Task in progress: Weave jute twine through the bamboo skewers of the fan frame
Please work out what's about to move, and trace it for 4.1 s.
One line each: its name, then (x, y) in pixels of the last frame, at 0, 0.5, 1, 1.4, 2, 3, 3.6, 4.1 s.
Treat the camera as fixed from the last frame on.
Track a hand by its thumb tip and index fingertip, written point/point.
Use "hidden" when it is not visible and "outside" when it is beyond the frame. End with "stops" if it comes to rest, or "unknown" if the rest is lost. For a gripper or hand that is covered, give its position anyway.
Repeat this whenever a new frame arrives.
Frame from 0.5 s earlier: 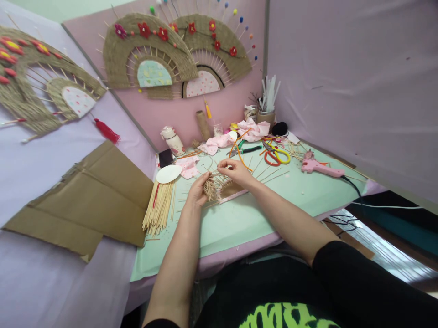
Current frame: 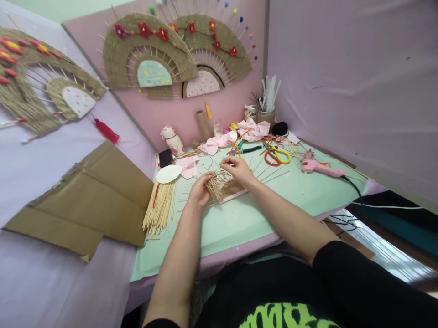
bundle of jute twine: (214, 187) (219, 194) (214, 192) (212, 189) (212, 188) (216, 192) (217, 192) (215, 189)
left hand: (213, 176)/(213, 173) (223, 182)/(225, 179) (216, 180)/(218, 179) (212, 174)/(213, 175) (208, 170)/(213, 173) (220, 177)/(218, 178) (220, 177)/(218, 178) (214, 172)/(213, 175)
right hand: (221, 165)/(221, 166) (218, 168)/(219, 168) (218, 171)/(217, 171) (218, 172)/(218, 174) (222, 166)/(222, 167) (217, 169)/(223, 175) (218, 168)/(224, 174) (218, 167)/(219, 171)

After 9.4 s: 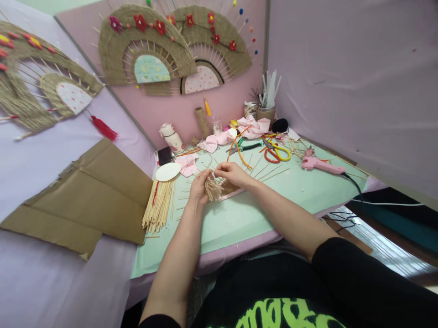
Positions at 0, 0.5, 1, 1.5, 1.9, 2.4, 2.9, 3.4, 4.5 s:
right hand: (214, 173)/(216, 175) (215, 169)/(220, 178) (216, 172)/(219, 171) (219, 159)/(220, 171) (217, 164)/(223, 172) (217, 166)/(219, 167) (218, 162)/(222, 172) (218, 167)/(219, 167) (220, 164)/(222, 166)

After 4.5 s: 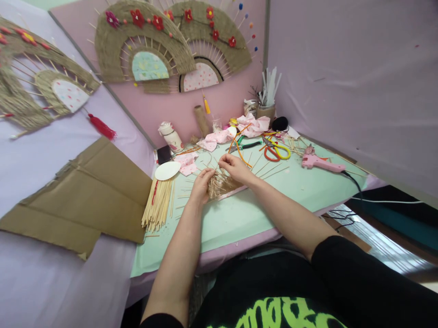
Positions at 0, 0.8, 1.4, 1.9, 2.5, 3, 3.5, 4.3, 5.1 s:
right hand: (219, 162)/(221, 165) (215, 170)/(217, 175) (218, 167)/(219, 169) (219, 167)/(217, 166) (217, 168)/(217, 170) (218, 170)/(216, 171) (216, 171)/(216, 171) (219, 165)/(219, 161) (219, 166)/(214, 161)

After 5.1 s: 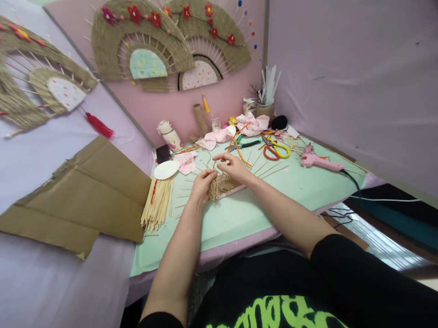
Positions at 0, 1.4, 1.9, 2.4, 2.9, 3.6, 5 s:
bundle of jute twine: (214, 189) (213, 188) (214, 186) (216, 188) (218, 184) (217, 180) (217, 184)
right hand: (218, 166)/(213, 160) (215, 168)/(213, 170) (216, 163)/(217, 165) (215, 166)/(215, 167) (220, 157)/(217, 151) (217, 162)/(215, 165) (217, 165)/(218, 169)

